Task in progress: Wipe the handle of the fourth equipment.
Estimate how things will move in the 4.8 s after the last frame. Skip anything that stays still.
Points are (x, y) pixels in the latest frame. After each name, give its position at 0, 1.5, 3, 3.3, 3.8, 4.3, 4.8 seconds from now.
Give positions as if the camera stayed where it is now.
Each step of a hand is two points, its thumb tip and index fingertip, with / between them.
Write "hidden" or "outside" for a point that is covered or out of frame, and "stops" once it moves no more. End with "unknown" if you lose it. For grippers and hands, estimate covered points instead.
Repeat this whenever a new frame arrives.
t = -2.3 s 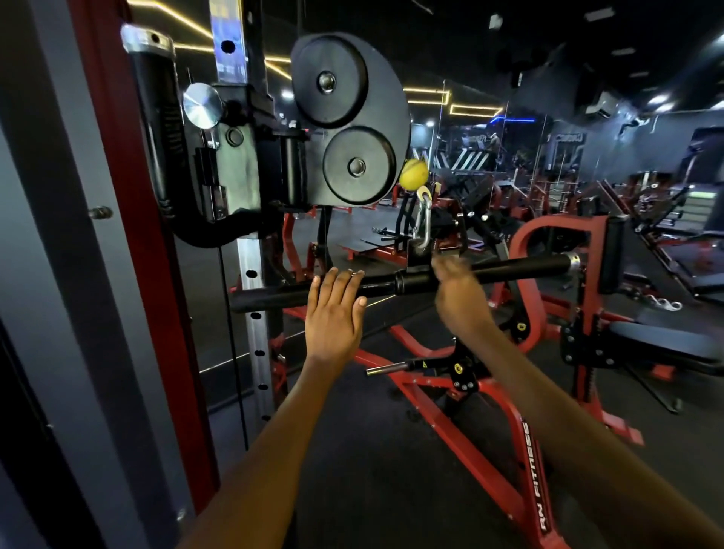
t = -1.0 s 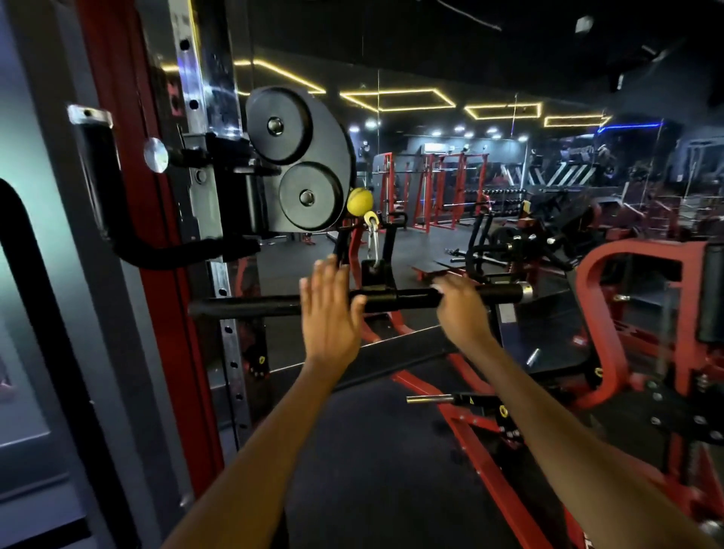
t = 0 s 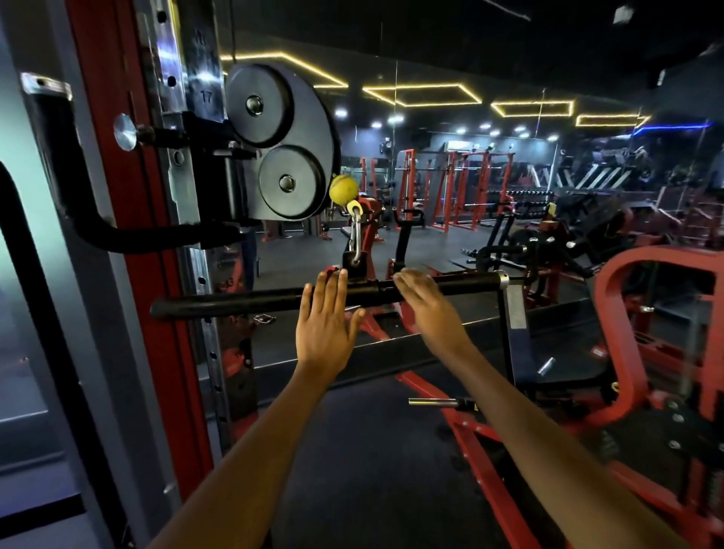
white cleaning wipe: hidden hidden (464, 274) (389, 293) (451, 270) (497, 280) (389, 288)
black straight cable bar: (355, 294) (357, 300) (341, 303) (342, 303) (347, 302) (351, 298) (342, 300)
left hand: (359, 306)/(334, 275) (348, 317)/(325, 294) (333, 318)/(313, 293) (333, 316)/(310, 294) (334, 316)/(313, 295) (340, 317)/(320, 292) (340, 312)/(317, 291)
right hand: (438, 301)/(417, 275) (465, 281)/(456, 276) (465, 285)/(462, 275) (411, 297)/(385, 274) (477, 318)/(467, 278) (492, 286)/(495, 273) (386, 299)/(386, 286)

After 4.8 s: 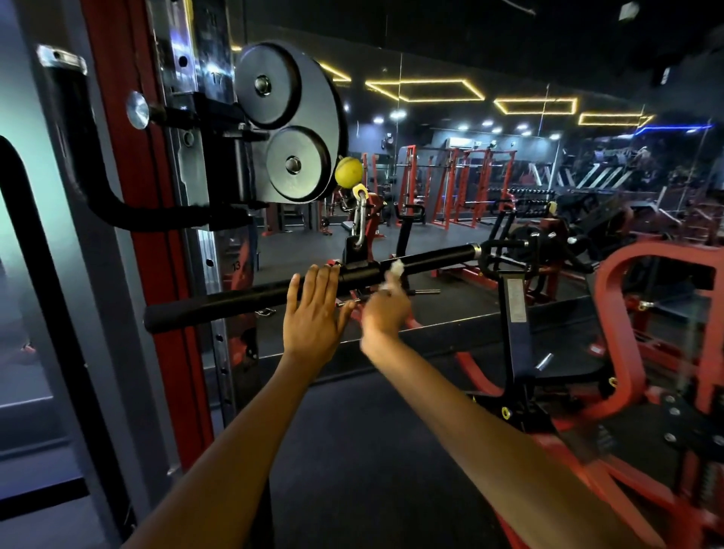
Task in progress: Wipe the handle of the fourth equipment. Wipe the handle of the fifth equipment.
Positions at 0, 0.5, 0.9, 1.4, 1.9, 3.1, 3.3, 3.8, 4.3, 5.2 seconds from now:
white cleaning wipe: (396, 271) (425, 280) (445, 278) (361, 320) (377, 271) (477, 270) (384, 280) (464, 361) outside outside
black straight cable bar: (351, 280) (354, 280) (360, 279) (357, 282) (336, 284) (346, 284) (344, 283) (352, 272) stops
left hand: (348, 292)/(324, 273) (347, 296)/(326, 277) (349, 300)/(330, 273) (333, 295)/(322, 267) (274, 276)/(260, 260) (281, 293)/(266, 273) (284, 290)/(268, 268) (365, 374)/(351, 337) (494, 540)/(471, 487) outside/(666, 529)
right hand: (393, 281)/(393, 269) (440, 292)/(436, 275) (449, 279)/(444, 267) (373, 317)/(367, 304) (345, 307)/(349, 267) (496, 283)/(501, 276) (395, 288)/(398, 269) (485, 367)/(478, 356) outside outside

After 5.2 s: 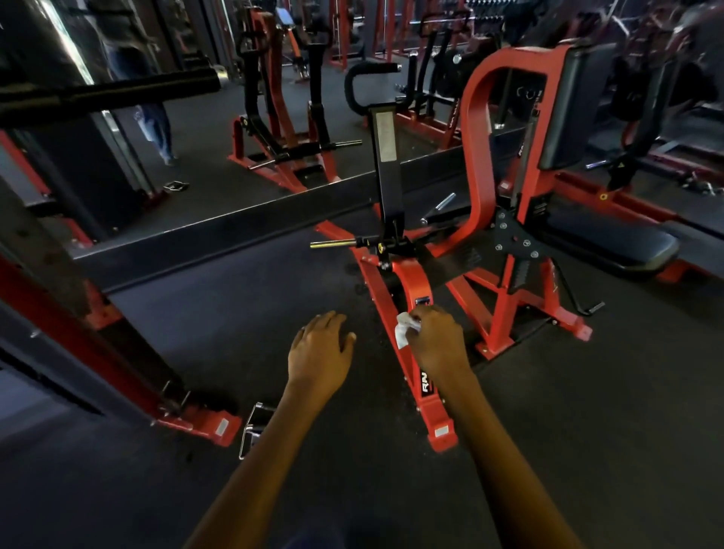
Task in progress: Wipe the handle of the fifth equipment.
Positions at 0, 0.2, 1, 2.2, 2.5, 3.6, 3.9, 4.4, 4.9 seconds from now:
white cleaning wipe: (405, 328) (406, 276) (398, 141) (410, 53) (409, 67) (414, 86) stops
left hand: (350, 325)/(342, 304) (357, 270)/(349, 254) (375, 134)/(370, 127) (390, 112)/(387, 112) (390, 110)/(386, 111) stops
right hand: (417, 316)/(413, 314) (412, 265)/(409, 261) (402, 138)/(400, 140) (407, 61)/(406, 67) (406, 67)/(408, 71) (414, 65)/(408, 64) (413, 101)/(405, 97) (416, 87)/(414, 85) (411, 90)/(405, 89)

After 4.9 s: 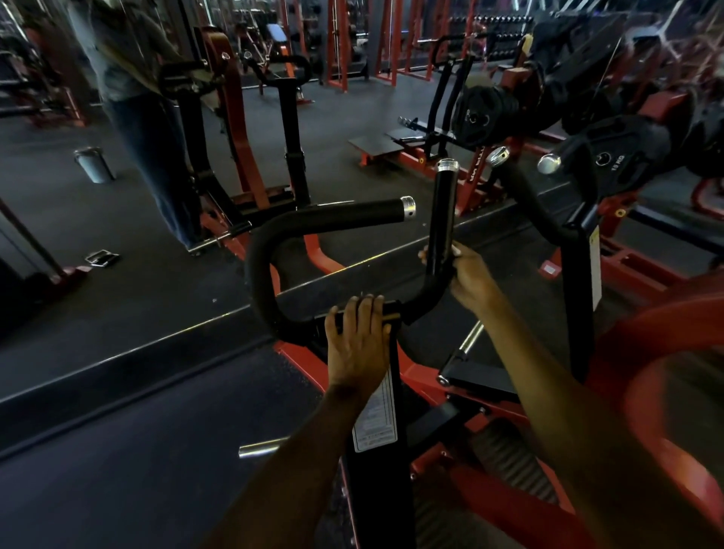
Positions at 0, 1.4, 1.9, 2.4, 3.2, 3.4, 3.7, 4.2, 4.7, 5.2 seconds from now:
white cleaning wipe: (455, 251) (453, 279) (453, 275) (453, 270) (455, 182) (451, 280) (433, 183) (448, 166) (429, 277) (424, 250)
right hand: (440, 253)/(424, 254) (432, 301)/(424, 273) (410, 310)/(403, 297) (443, 264)/(431, 257) (452, 200)/(453, 185) (451, 278)/(448, 273) (438, 200)/(432, 180) (453, 198)/(429, 184) (445, 269)/(430, 264) (433, 253)/(425, 250)

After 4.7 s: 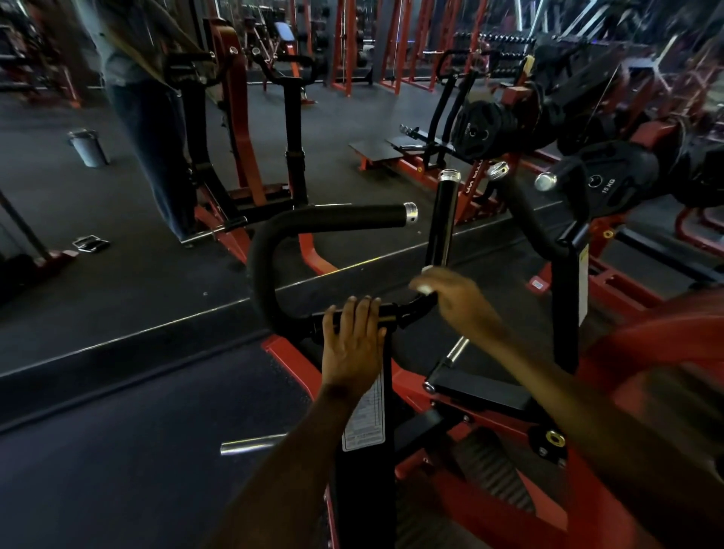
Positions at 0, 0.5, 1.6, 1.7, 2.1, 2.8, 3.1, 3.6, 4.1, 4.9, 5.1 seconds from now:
white cleaning wipe: (427, 283) (422, 256) (345, 201) (368, 200) (334, 197) (357, 206) (398, 254) (367, 236) (360, 202) (300, 212) (328, 230)
left hand: (376, 324)/(368, 301) (378, 327)/(370, 302) (339, 328)/(332, 295) (313, 307)/(300, 270) (287, 276)/(262, 244) (286, 278)/(260, 244) (289, 279)/(262, 244) (288, 280)/(264, 246) (288, 283)/(262, 244) stops
right hand: (442, 276)/(428, 270) (431, 260)/(423, 256) (356, 236)/(336, 207) (387, 234)/(365, 204) (354, 242)/(331, 216) (359, 228)/(346, 204) (403, 256)/(405, 247) (363, 232)/(366, 225) (366, 231)/(367, 199) (306, 240)/(292, 214) (336, 254)/(325, 221)

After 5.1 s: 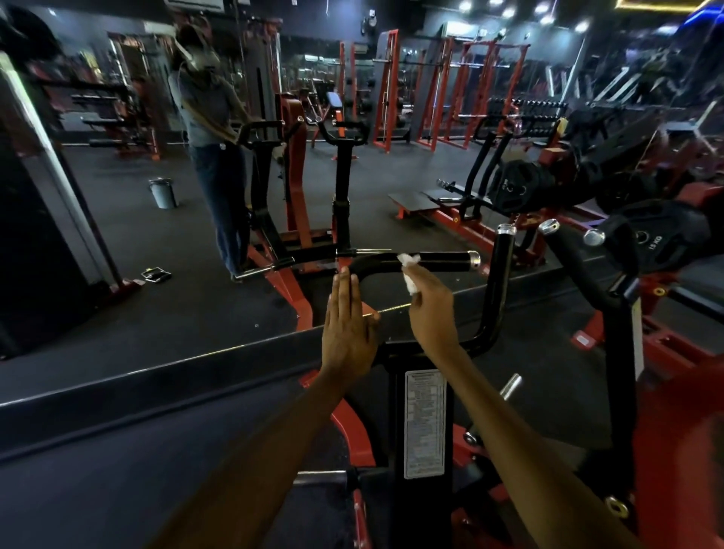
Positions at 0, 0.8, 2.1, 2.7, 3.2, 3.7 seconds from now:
white cleaning wipe: (409, 271) (263, 316) (389, 266) (410, 226) (347, 276) (338, 289)
left hand: (373, 310)/(352, 275) (225, 331)/(218, 312) (377, 266)/(394, 255) (433, 241)/(456, 242) (418, 251)/(432, 271) (418, 252)/(427, 261)
right hand: (416, 291)/(408, 263) (263, 319)/(258, 314) (390, 267)/(387, 266) (407, 225)/(420, 218) (333, 278)/(341, 275) (333, 299)/(338, 286)

